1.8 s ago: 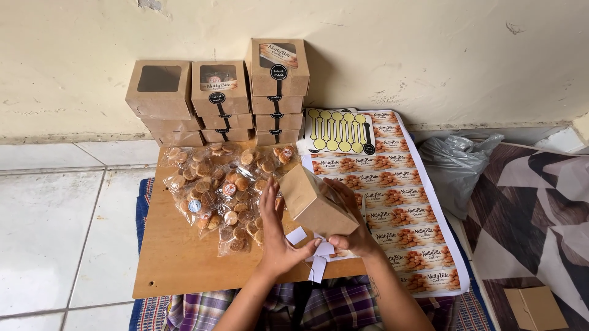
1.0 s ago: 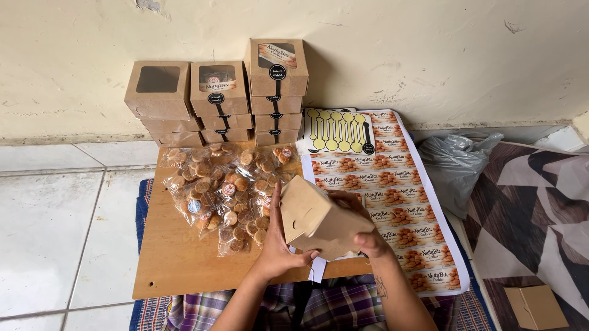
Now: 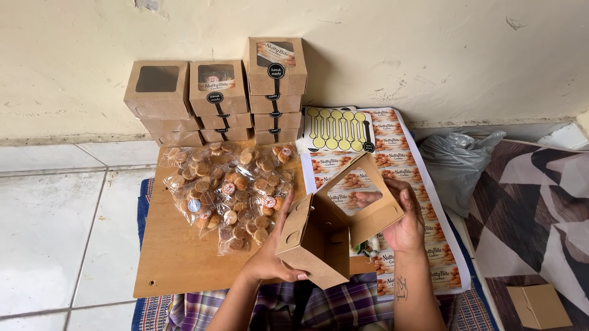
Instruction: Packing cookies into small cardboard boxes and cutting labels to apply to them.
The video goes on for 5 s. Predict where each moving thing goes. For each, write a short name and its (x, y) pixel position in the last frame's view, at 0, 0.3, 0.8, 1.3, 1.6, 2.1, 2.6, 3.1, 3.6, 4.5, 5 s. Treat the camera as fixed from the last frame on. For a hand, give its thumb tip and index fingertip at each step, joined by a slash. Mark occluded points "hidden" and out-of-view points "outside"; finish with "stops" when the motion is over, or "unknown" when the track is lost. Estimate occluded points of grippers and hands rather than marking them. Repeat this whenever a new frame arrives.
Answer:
brown cardboard box with window lid: (333, 228) (339, 225) (358, 220) (362, 200) (335, 204) (323, 193) stops
clear cookie packet with pink sticker: hidden hidden hidden (235, 179) (235, 179) (235, 179) (235, 179) (230, 181) (229, 184) (344, 205) (348, 207)
clear cookie packet with pink sticker: hidden hidden hidden hidden hidden hidden hidden hidden (193, 194) (199, 196) (292, 212)
left hand: (306, 278)/(293, 195) (306, 284)/(296, 195) (315, 273)/(320, 214) (329, 267)/(321, 246) (306, 243)/(302, 215) (294, 243)/(294, 223) (179, 204)/(177, 192) (184, 215)/(191, 183) (196, 210)/(196, 189) (205, 210)/(205, 204) (277, 216)/(279, 215)
right hand: (405, 193)/(388, 176) (398, 214)/(380, 175) (418, 189)/(393, 174) (391, 156)/(377, 156) (353, 156)/(343, 166) (348, 157)/(353, 135) (227, 223)/(222, 201) (206, 196)/(219, 161) (224, 191)/(217, 170) (335, 207)/(350, 191) (345, 212)/(360, 193)

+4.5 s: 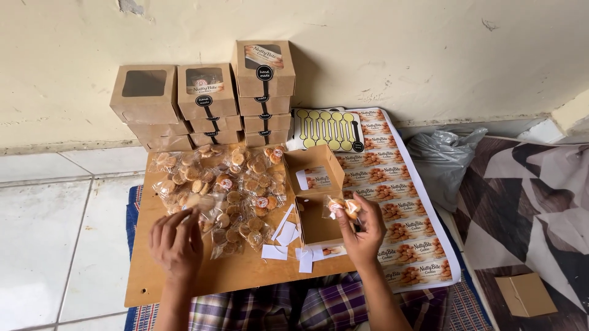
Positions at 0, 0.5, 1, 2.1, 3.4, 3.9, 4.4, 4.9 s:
brown cardboard box with window lid: (318, 195) (318, 195) (318, 195) (307, 183) (309, 188) stops
clear cookie packet with pink sticker: (342, 208) (346, 210) (322, 207) (304, 204) (303, 209) stops
clear cookie packet with pink sticker: (197, 204) (291, 217) (287, 222) (298, 228) (365, 188) (331, 198) (321, 209) (322, 208)
left hand: (204, 218)/(203, 212) (276, 222)/(278, 220) (273, 226)/(273, 226) (286, 232)/(284, 232) (338, 252)/(322, 226) (308, 245)/(316, 239) (309, 240)/(311, 234) (307, 242)/(311, 236)
right hand: (334, 210)/(348, 194) (344, 215)/(358, 195) (324, 210)/(321, 190) (310, 206)/(297, 191) (363, 192)/(388, 165) (334, 201)/(338, 190) (325, 211)/(322, 200) (322, 211)/(320, 198)

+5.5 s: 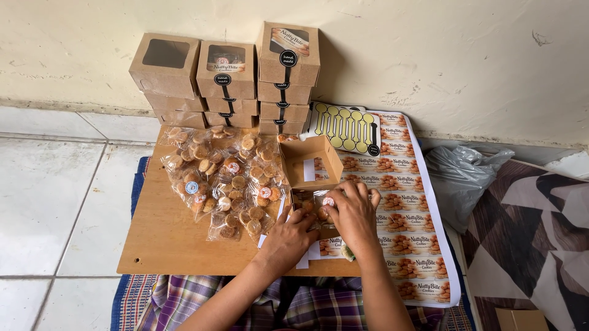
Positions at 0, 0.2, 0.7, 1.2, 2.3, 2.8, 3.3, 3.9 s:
left hand: (306, 239)/(310, 234) (305, 239)/(310, 235) (305, 238)/(309, 234) (305, 237)/(307, 230) (239, 199)/(241, 185) (248, 196)/(257, 176) (249, 187)/(255, 172) (247, 179)/(249, 164)
right hand: (324, 208)/(330, 196) (323, 209)/(328, 198) (320, 213)/(326, 206) (327, 211)/(330, 208) (257, 223)/(270, 191) (268, 211)/(277, 188) (268, 206)/(275, 184) (268, 199)/(276, 175)

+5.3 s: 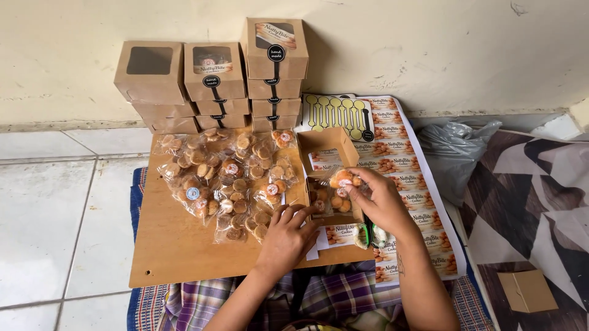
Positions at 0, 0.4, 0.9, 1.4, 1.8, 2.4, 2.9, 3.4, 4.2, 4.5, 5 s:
clear cookie packet with pink sticker: (345, 180) (331, 207) (329, 212) (329, 215) (326, 213) stops
clear cookie packet with pink sticker: (272, 191) (272, 191) (272, 191) (272, 191) (272, 191) (271, 187) (313, 184) (339, 179) (325, 188) stops
left hand: (316, 230)/(320, 221) (315, 226)/(320, 223) (313, 226)/(319, 223) (313, 227)/(319, 223) (314, 219)/(312, 208) (266, 202)/(275, 166) (306, 194)/(309, 160) (315, 173)/(317, 149) (303, 163)/(300, 142) (300, 161)/(295, 140) (297, 159)/(291, 140)
right hand: (350, 187)/(344, 171) (341, 210)/(331, 198) (334, 207)/(335, 210) (337, 206)/(336, 207) (335, 207)/(329, 207) (340, 200)/(332, 199) (338, 187)/(340, 154) (345, 178)/(341, 165) (333, 188)/(334, 180) (334, 186)/(336, 180) (341, 187)/(334, 185)

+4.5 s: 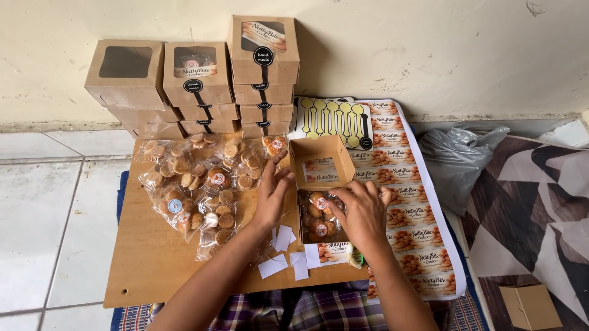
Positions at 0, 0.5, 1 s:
right hand: (331, 201)/(332, 195) (338, 203)/(331, 200) (340, 200)/(353, 192)

